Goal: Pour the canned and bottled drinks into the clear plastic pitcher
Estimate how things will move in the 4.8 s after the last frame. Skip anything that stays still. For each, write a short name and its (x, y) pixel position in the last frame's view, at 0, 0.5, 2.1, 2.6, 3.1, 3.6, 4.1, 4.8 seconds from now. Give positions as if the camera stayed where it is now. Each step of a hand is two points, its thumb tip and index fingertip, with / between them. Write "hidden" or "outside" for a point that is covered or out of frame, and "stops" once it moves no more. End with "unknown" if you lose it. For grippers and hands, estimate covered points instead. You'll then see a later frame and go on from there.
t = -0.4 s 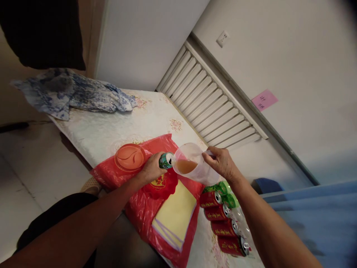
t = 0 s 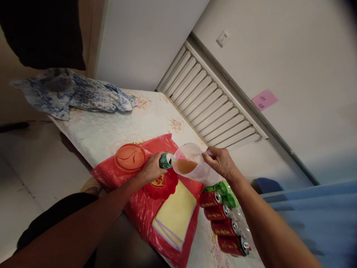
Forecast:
green drink can: (166, 161) (166, 161) (166, 161) (165, 159) (162, 155) (159, 152) (158, 151) (154, 155)
clear plastic pitcher: (194, 164) (194, 164) (195, 166) (199, 167) (186, 166) (179, 168) stops
left hand: (164, 170)/(167, 155) (164, 170)/(167, 155) (164, 169)/(167, 157) (165, 167)/(166, 153) (163, 163)/(164, 150) (160, 160)/(160, 146) (160, 160)/(159, 145) (157, 164)/(155, 149)
right hand: (204, 154)/(210, 161) (204, 154)/(209, 161) (206, 156)/(210, 163) (221, 158)/(225, 168) (211, 167)/(213, 179) (203, 173)/(204, 184) (199, 173)/(199, 185) (204, 208)/(204, 203)

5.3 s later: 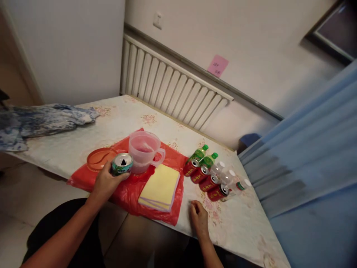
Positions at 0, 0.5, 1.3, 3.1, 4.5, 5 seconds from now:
green drink can: (121, 165) (167, 188) (193, 201) (229, 211) (228, 204) (227, 203)
left hand: (128, 171)/(120, 158) (171, 196)/(165, 178) (193, 212)/(192, 192) (168, 183)/(166, 175) stops
right hand: (192, 205)/(190, 204) (200, 209)/(197, 209) (193, 216)/(195, 205) (223, 211)/(228, 207) (222, 205)/(228, 203) (222, 205)/(229, 201)

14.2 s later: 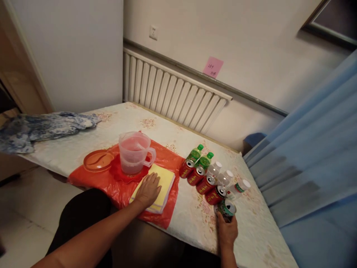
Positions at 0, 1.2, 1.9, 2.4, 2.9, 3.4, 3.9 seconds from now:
left hand: (159, 185)/(160, 178) (160, 182)/(165, 179) (165, 177)/(168, 180) unknown
right hand: (219, 210)/(225, 212) (227, 214)/(238, 216) (159, 170)/(163, 165) (151, 179)/(150, 170) (153, 182)/(151, 172) (170, 178)/(179, 163) (170, 184)/(179, 169)

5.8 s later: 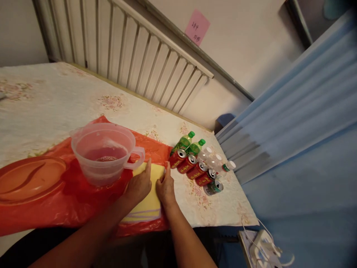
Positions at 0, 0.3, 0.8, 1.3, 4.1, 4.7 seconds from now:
green drink can: (213, 188) (213, 188) (215, 187) (215, 189) (118, 131) (117, 133)
left hand: (147, 181)/(148, 159) (150, 177)/(150, 162) (158, 182)/(161, 176) (157, 182)/(161, 176) (155, 188)/(162, 181) (155, 187)/(161, 179)
right hand: (161, 182)/(167, 163) (165, 183)/(171, 167) (213, 192)/(221, 187) (209, 189)/(215, 188) (132, 128)/(110, 121) (130, 130)/(110, 123)

